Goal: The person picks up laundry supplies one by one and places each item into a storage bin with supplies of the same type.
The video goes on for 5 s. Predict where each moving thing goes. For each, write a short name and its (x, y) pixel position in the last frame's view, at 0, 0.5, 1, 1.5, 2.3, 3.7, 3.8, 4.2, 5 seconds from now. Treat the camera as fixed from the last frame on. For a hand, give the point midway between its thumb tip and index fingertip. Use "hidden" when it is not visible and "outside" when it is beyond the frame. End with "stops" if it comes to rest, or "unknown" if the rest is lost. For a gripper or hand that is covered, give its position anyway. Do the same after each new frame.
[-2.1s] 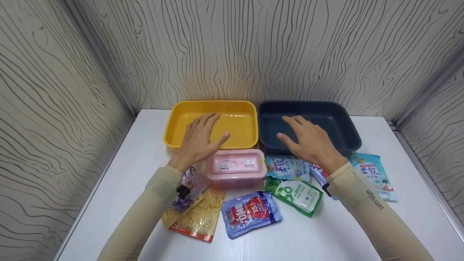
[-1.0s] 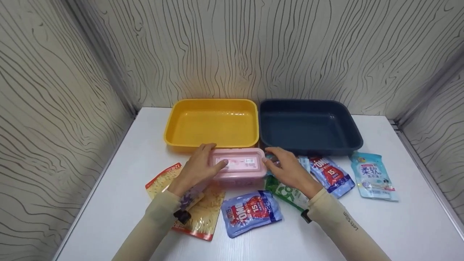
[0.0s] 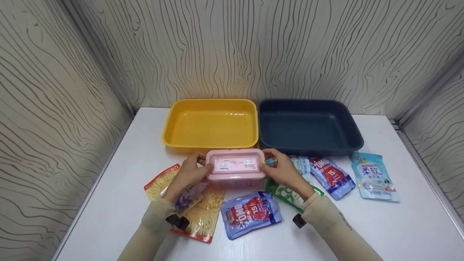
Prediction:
pink lidded plastic box: (236, 167) (235, 167) (235, 167) (233, 164) (227, 152) (222, 123) (221, 122) (219, 119) (213, 119)
left hand: (217, 170) (217, 168) (217, 167) (214, 163) (207, 149) (202, 121) (202, 120) (201, 121) (196, 125)
right hand: (266, 165) (266, 167) (266, 167) (264, 164) (259, 151) (253, 120) (252, 118) (251, 116) (243, 119)

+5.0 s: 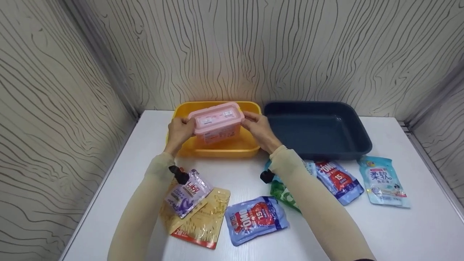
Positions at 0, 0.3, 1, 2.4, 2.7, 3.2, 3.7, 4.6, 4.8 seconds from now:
pink lidded plastic box: (217, 123) (215, 124) (212, 127) (208, 123) (200, 122) (195, 121) (187, 121) stops
left hand: (200, 128) (198, 130) (197, 136) (202, 132) (197, 131) (194, 131) (186, 133) (184, 138) (187, 147)
right hand: (248, 122) (243, 123) (241, 128) (243, 132) (239, 138) (233, 157) (236, 157) (227, 166) (223, 173)

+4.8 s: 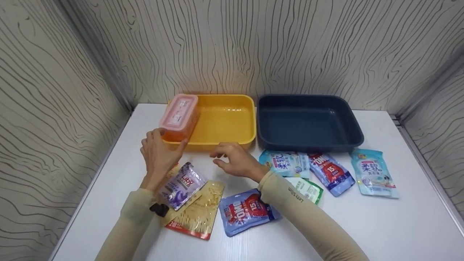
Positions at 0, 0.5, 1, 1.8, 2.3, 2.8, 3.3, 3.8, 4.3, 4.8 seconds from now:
purple Liby detergent pouch: (183, 186) (183, 186) (186, 185) (190, 185) (194, 183) (198, 174) (204, 164) (208, 153) (208, 140) (205, 125)
left hand: (182, 141) (186, 169) (189, 184) (193, 187) (198, 184) (204, 173) (207, 170) (208, 165) (208, 152) (204, 137)
right hand: (217, 166) (213, 178) (209, 186) (208, 180) (210, 177) (209, 176) (215, 168) (220, 157) (221, 150) (220, 152)

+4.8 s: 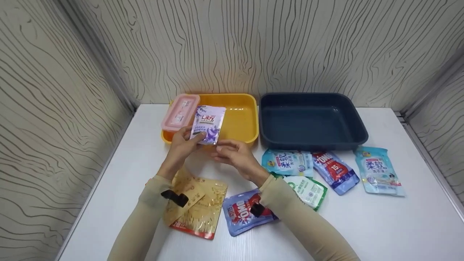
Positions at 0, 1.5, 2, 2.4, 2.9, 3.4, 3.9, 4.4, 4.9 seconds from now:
gold pouch with red stripe: (184, 193) (184, 193) (184, 193) (184, 193) (184, 193) (184, 193) (184, 193) (184, 193) (173, 195)
left hand: (207, 137) (212, 128) (213, 132) (214, 139) (215, 140) (213, 139) (191, 152) (175, 174) (167, 188)
right hand: (223, 152) (226, 178) (236, 168) (255, 148) (256, 146) (256, 147) (255, 147) (256, 147) (252, 152)

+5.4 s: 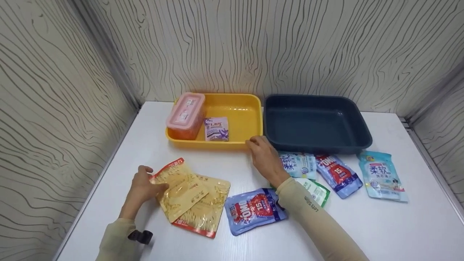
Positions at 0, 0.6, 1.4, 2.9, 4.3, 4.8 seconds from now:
gold pouch with red stripe: (179, 189) (179, 186) (181, 183) (183, 149) (214, 115) (222, 111)
left hand: (166, 184) (166, 182) (176, 182) (182, 149) (211, 120) (217, 118)

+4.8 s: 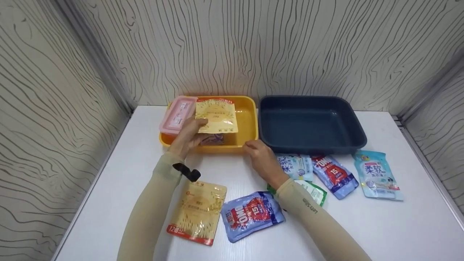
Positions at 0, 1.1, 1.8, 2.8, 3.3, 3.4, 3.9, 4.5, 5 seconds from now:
gold pouch with red stripe: (216, 115) (230, 121) (235, 124) (231, 129) stops
left hand: (212, 122) (227, 129) (232, 133) (224, 133) (223, 133) (222, 133) (219, 134) (203, 154) (194, 194)

